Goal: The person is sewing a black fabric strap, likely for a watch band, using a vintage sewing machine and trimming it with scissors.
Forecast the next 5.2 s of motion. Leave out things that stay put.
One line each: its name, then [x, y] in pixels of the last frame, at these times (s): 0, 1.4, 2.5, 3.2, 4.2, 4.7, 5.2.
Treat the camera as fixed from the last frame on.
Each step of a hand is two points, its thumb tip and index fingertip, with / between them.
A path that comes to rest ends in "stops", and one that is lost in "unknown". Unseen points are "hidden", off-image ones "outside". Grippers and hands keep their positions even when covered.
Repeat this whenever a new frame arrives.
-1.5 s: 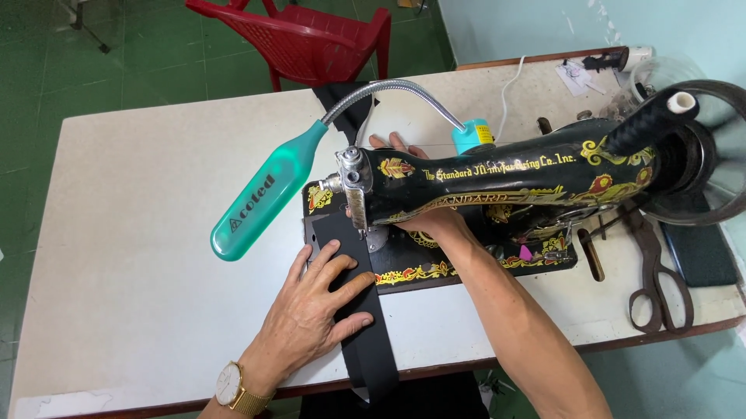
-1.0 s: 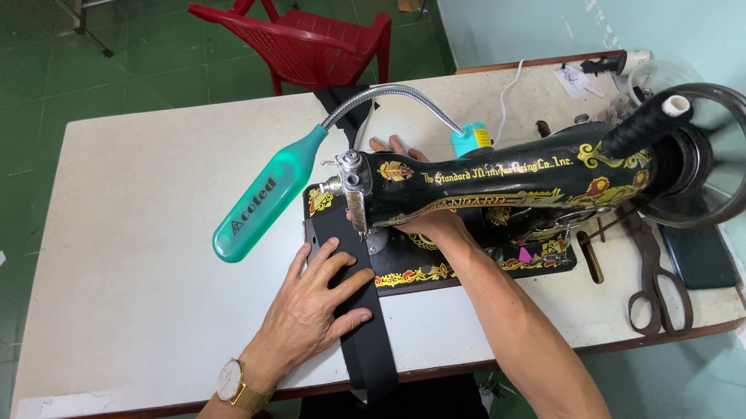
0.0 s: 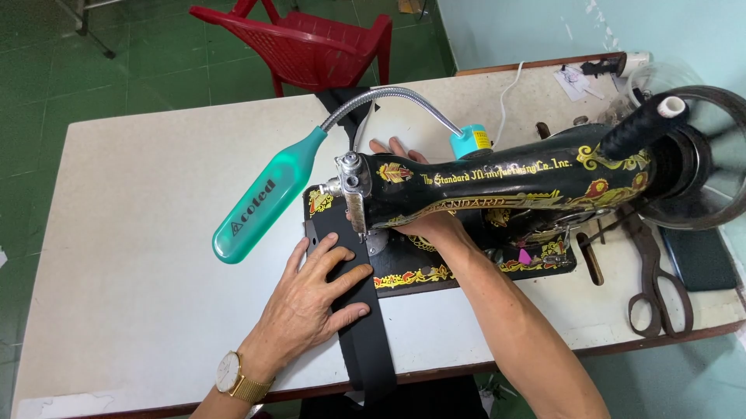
long black fabric strip: [361, 296] [359, 286] stops
left hand: [367, 307]/[367, 271] [363, 293]/[365, 259] [366, 296]/[357, 267] [364, 291]/[358, 261] stops
right hand: [364, 213]/[360, 162] [394, 318]/[377, 299] [393, 316]/[375, 292] stops

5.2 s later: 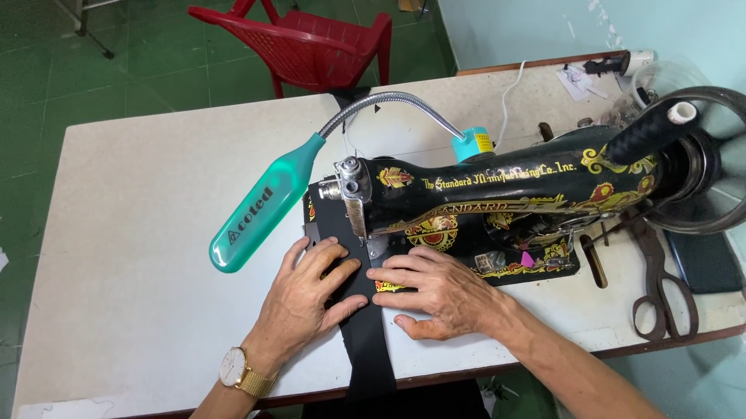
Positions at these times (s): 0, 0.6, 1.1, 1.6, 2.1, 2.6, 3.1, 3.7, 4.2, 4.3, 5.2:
long black fabric strip: [359, 284] [357, 281] [358, 277] [358, 273] [359, 278] [360, 275] [359, 273] [358, 276] [358, 272] [358, 271] [358, 265]
left hand: [365, 297]/[358, 263] [364, 292]/[357, 260] [360, 286]/[354, 255] [358, 283]/[353, 252] [364, 292]/[357, 264] [363, 288]/[357, 261] [361, 284]/[355, 256] [366, 289]/[356, 264] [363, 280]/[355, 259] [362, 278]/[355, 257] [359, 273]/[352, 250]
right hand: [395, 315]/[378, 299] [377, 320]/[371, 305] [375, 332]/[369, 312] [378, 336]/[376, 315] [376, 328]/[375, 312] [378, 317]/[379, 308] [378, 316]/[375, 304] [378, 312]/[373, 298] [380, 306]/[373, 297] stops

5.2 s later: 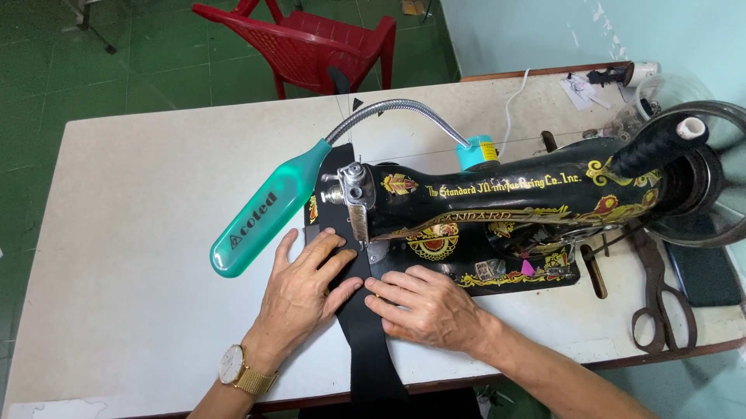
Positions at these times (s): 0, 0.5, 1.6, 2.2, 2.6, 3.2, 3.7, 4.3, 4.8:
left hand: [358, 278]/[352, 254] [358, 276]/[352, 252] [369, 322]/[366, 295] [367, 318]/[363, 291] [368, 315]/[363, 288] [367, 310]/[365, 282] [365, 305]/[363, 278] [363, 298]/[362, 273] [362, 296]/[363, 268]
right hand: [377, 310]/[371, 300] [376, 306]/[370, 298] [393, 354]/[381, 344] [395, 337]/[383, 320] [398, 331]/[382, 317] [397, 328]/[381, 312] [396, 324]/[380, 308] [395, 322]/[378, 304] [397, 320]/[377, 300]

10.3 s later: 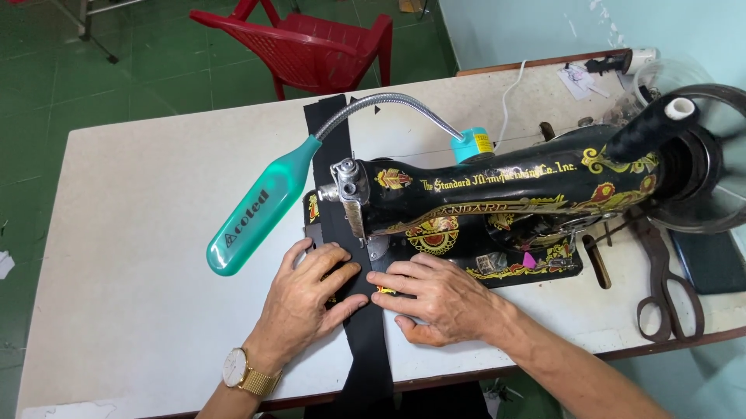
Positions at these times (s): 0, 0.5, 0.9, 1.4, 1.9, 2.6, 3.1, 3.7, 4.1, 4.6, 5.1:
left hand: [366, 296]/[358, 267] [366, 293]/[357, 263] [364, 290]/[356, 259] [364, 292]/[356, 260] [367, 299]/[359, 273] [365, 297]/[359, 269] [365, 295]/[359, 266] [363, 289]/[358, 261] [362, 285]/[357, 259] [360, 281]/[356, 255] [361, 279]/[357, 255]
right hand: [400, 312]/[379, 298] [401, 310]/[378, 297] [399, 311]/[376, 296] [399, 312]/[375, 295] [400, 310]/[378, 296] [400, 311]/[377, 293] [399, 310]/[376, 290] [398, 311]/[375, 286] [398, 311]/[374, 287] [397, 313]/[373, 286] [376, 302]/[361, 284]

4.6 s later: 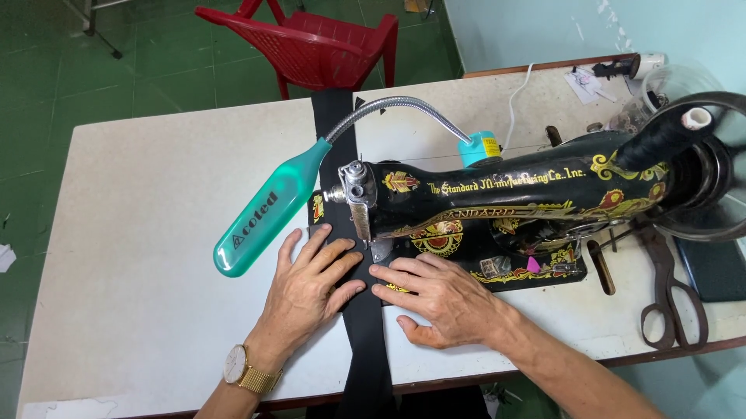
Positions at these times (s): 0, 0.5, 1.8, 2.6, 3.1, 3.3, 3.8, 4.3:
long black fabric strip: [360, 247] [359, 246] [355, 262] [356, 259] [355, 252] [357, 254] [355, 250] [356, 248]
left hand: [363, 282]/[360, 256] [365, 280]/[361, 256] [365, 310]/[355, 291] [366, 315]/[366, 286] [368, 317]/[369, 287] [367, 313]/[369, 286] [366, 307]/[369, 282] [364, 301]/[368, 278]
right hand: [400, 315]/[377, 287] [379, 303]/[365, 285] [403, 355]/[379, 334] [403, 353]/[381, 330] [402, 352]/[382, 330] [402, 351]/[382, 329] [403, 348]/[380, 326] [403, 343]/[382, 323]

